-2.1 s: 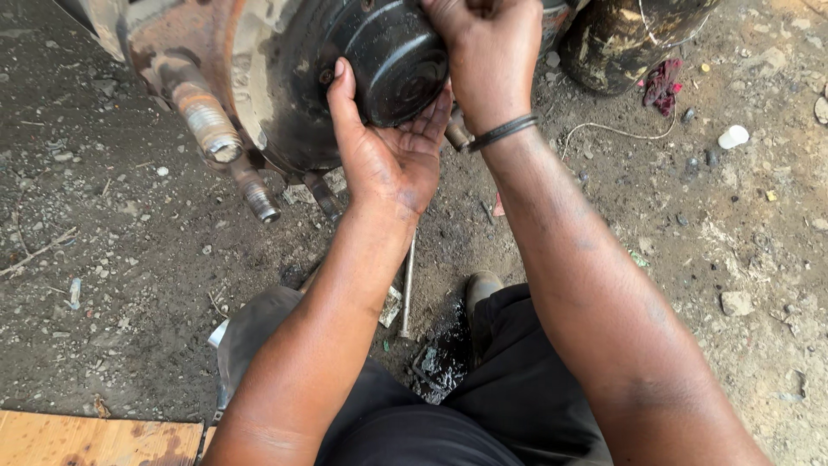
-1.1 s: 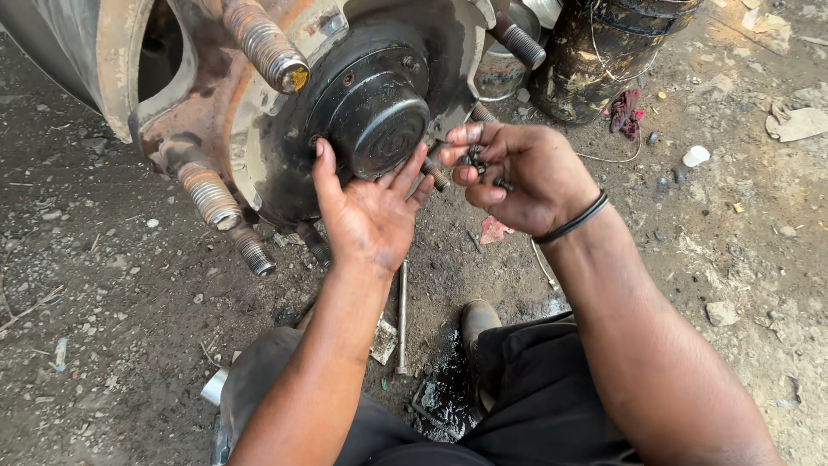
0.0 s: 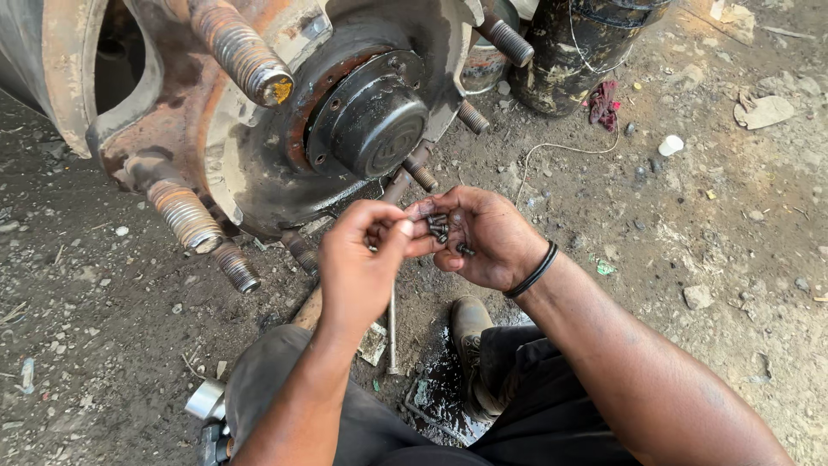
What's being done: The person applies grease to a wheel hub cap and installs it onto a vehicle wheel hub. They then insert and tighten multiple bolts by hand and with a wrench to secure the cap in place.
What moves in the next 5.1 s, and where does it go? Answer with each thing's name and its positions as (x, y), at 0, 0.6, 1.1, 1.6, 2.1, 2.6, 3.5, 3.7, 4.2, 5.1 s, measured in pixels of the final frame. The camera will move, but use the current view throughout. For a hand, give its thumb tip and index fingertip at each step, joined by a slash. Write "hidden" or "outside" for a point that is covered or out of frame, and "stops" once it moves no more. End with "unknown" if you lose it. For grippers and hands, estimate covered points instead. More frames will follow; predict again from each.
black round hub cap: (375, 123) (375, 123) (375, 123) (375, 123) (364, 106) stops
handful of small dark bolts: (442, 230) (428, 236) (408, 182) hidden hidden hidden hidden hidden hidden hidden
small dark bolt: (375, 242) (391, 196) (353, 171) (312, 156) hidden hidden hidden hidden hidden hidden
left hand: (410, 224)/(407, 217) (376, 202)/(385, 190) (346, 182)/(381, 166) (336, 184)/(358, 158) (327, 182)/(354, 156) (333, 181)/(352, 158) (329, 178)/(350, 157) (329, 180)/(347, 155) (327, 179)/(350, 153) (326, 176)/(348, 163)
right hand: (440, 200)/(418, 215) (405, 199)/(395, 200) (361, 181)/(370, 178) (319, 174)/(328, 159) (308, 183)/(301, 163) (295, 183)/(278, 159) (288, 172)/(290, 152) (287, 174)/(287, 153) (289, 171)/(297, 153) (296, 172)/(310, 163)

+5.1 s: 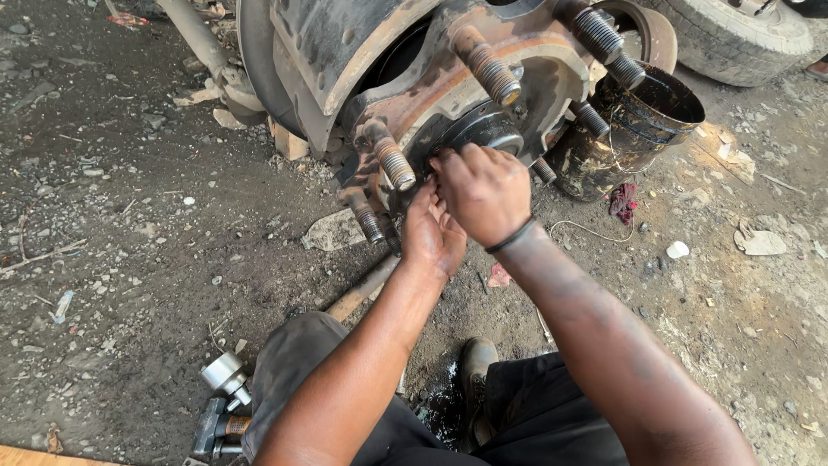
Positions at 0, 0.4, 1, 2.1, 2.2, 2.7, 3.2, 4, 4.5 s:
black round hub cap: (481, 132) (481, 149) (482, 155) (490, 150) stops
left hand: (427, 181)/(446, 174) (419, 183)/(443, 189) (412, 189)/(443, 196) (481, 244)/(457, 250) (480, 248)/(456, 249) (460, 240)/(450, 242) (464, 229)/(456, 235) (453, 173)/(447, 163) (450, 164)/(442, 166)
right hand: (442, 164)/(452, 160) (487, 192)/(484, 200) (491, 178)/(484, 188) stops

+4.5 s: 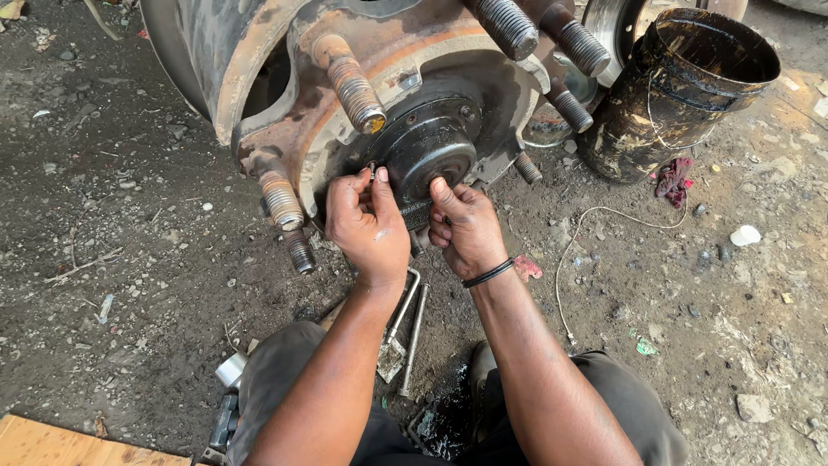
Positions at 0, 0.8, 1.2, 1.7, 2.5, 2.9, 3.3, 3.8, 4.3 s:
left hand: (381, 171)/(372, 173) (378, 173)/(375, 175) (372, 172)/(380, 180) (375, 167)/(378, 183) (364, 160)/(373, 183) (363, 155)/(378, 173) (358, 164)/(378, 169) (369, 168)/(374, 176) (369, 162)/(374, 179)

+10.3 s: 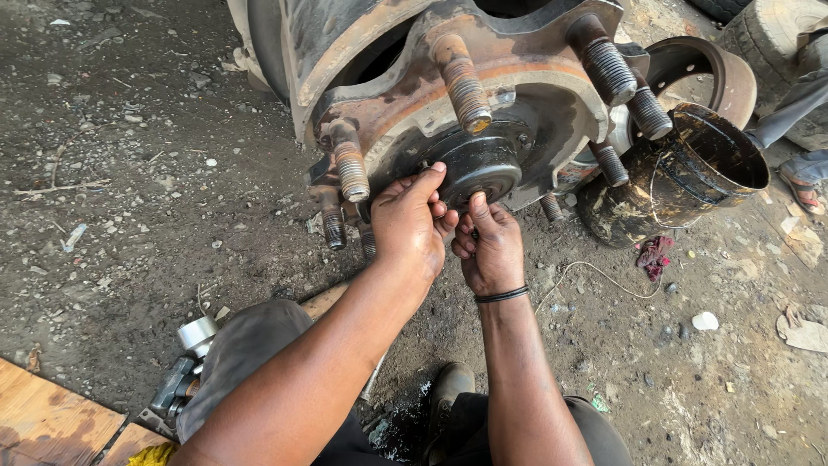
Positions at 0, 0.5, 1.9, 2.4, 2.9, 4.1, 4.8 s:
black round hub cap: (476, 163) (495, 162) (520, 204) (528, 205) (537, 201) (472, 167) (472, 167)
handful of small dark bolts: hidden hidden hidden hidden hidden (476, 257) (441, 283)
small dark bolt: (427, 166) hidden hidden hidden (414, 183) (430, 171) (430, 171)
right hand: (482, 194)/(472, 212) (480, 196)/(474, 219) (474, 215)/(458, 222) (480, 214)/(465, 223) (485, 214)/(471, 220) (531, 227)/(466, 234) (465, 251)/(455, 249)

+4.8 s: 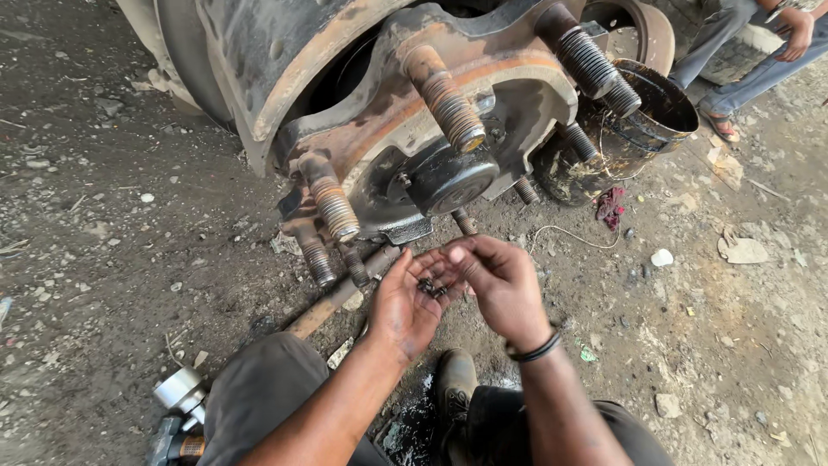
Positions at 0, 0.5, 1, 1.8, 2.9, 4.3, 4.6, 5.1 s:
left hand: (404, 250)/(438, 255) (418, 247)/(434, 255) (432, 217)/(431, 226) (428, 222)/(412, 223) (428, 225)/(424, 222) (427, 220)/(420, 224) (426, 218)/(420, 226) (430, 215)/(422, 230)
right hand: (453, 255)/(441, 254) (459, 272)/(462, 260) (464, 160)/(479, 160) (455, 157)/(468, 160) (454, 134)/(472, 158) (453, 159)/(470, 149) stops

